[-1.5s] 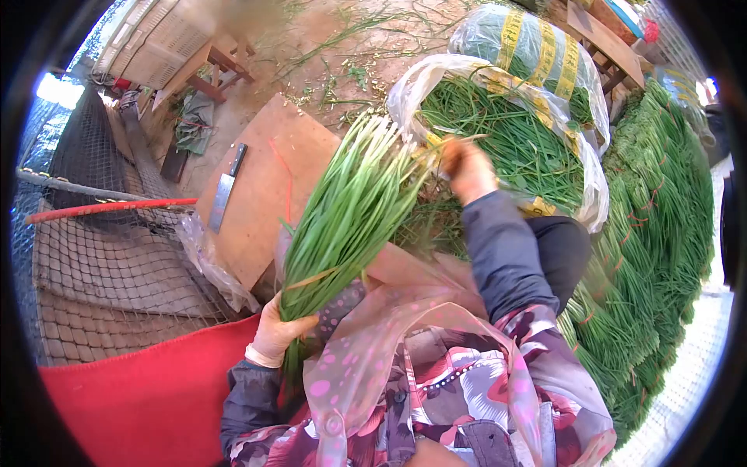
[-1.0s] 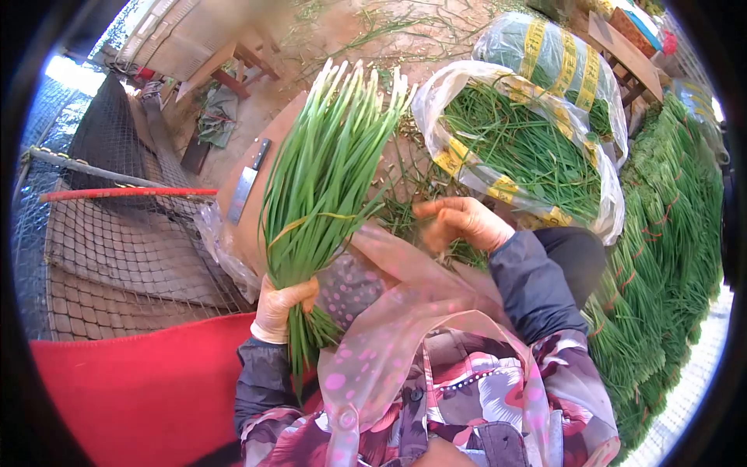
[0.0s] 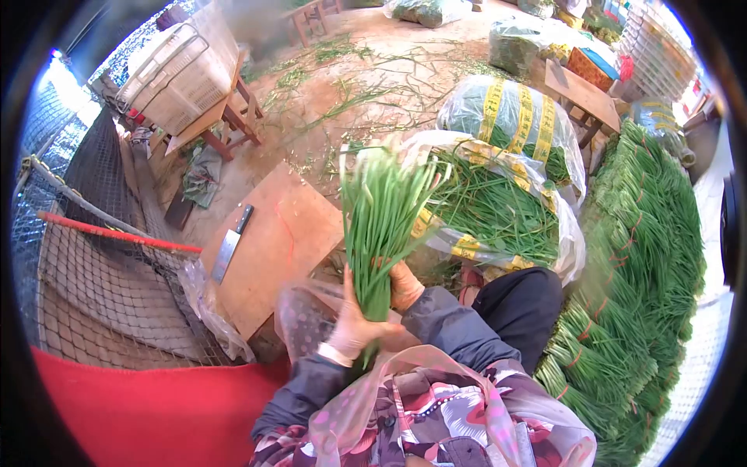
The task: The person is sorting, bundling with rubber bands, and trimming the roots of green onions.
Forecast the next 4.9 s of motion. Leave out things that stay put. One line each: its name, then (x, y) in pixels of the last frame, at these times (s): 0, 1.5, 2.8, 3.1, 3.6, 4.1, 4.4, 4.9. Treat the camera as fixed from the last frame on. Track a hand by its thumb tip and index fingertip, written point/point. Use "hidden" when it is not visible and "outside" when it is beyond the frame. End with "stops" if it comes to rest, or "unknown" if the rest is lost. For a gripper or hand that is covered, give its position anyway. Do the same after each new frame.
bunch of green onions: (376, 239) (321, 295) (330, 325) (326, 325) (334, 313) (337, 326) (338, 334) (329, 315)
left hand: (399, 322)/(364, 267) (303, 343)/(286, 320) (295, 349)/(293, 324) stops
right hand: (379, 258)/(361, 249) (359, 298)/(354, 293) (382, 319)/(309, 140) (421, 316)/(387, 57) (523, 254)/(557, 88) unknown

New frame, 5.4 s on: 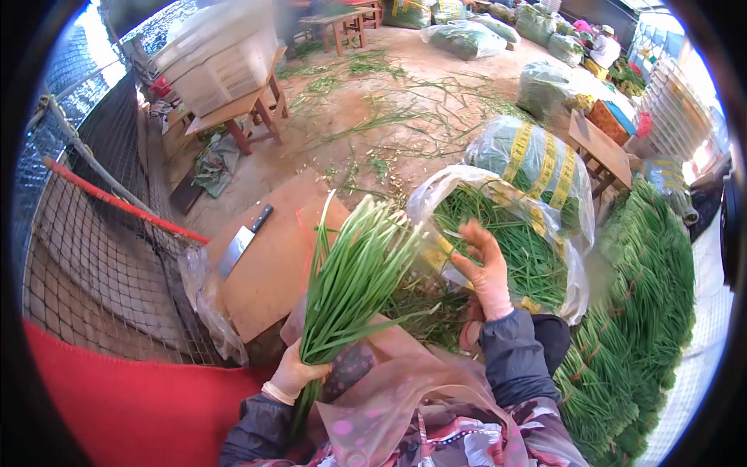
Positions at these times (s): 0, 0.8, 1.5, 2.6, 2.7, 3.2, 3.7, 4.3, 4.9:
bunch of green onions: (344, 292) (350, 311) (321, 298) (354, 313) (343, 314) (345, 329) (331, 333) (333, 342) (334, 338)
left hand: (331, 369)/(329, 343) (334, 376)/(335, 354) (326, 368)/(328, 354) (332, 375)/(327, 347) (325, 376)/(319, 349) (310, 370)/(303, 343) (302, 371)/(292, 346) (301, 369)/(294, 343) (291, 369)/(289, 345)
right hand: (444, 258)/(469, 216) (517, 221)/(507, 219) (456, 284)/(442, 280) (410, 287)/(405, 287) (439, 254)/(433, 256) (412, 291)/(406, 284) (485, 230)/(482, 227) (410, 313)/(405, 303) (495, 262)/(504, 261)

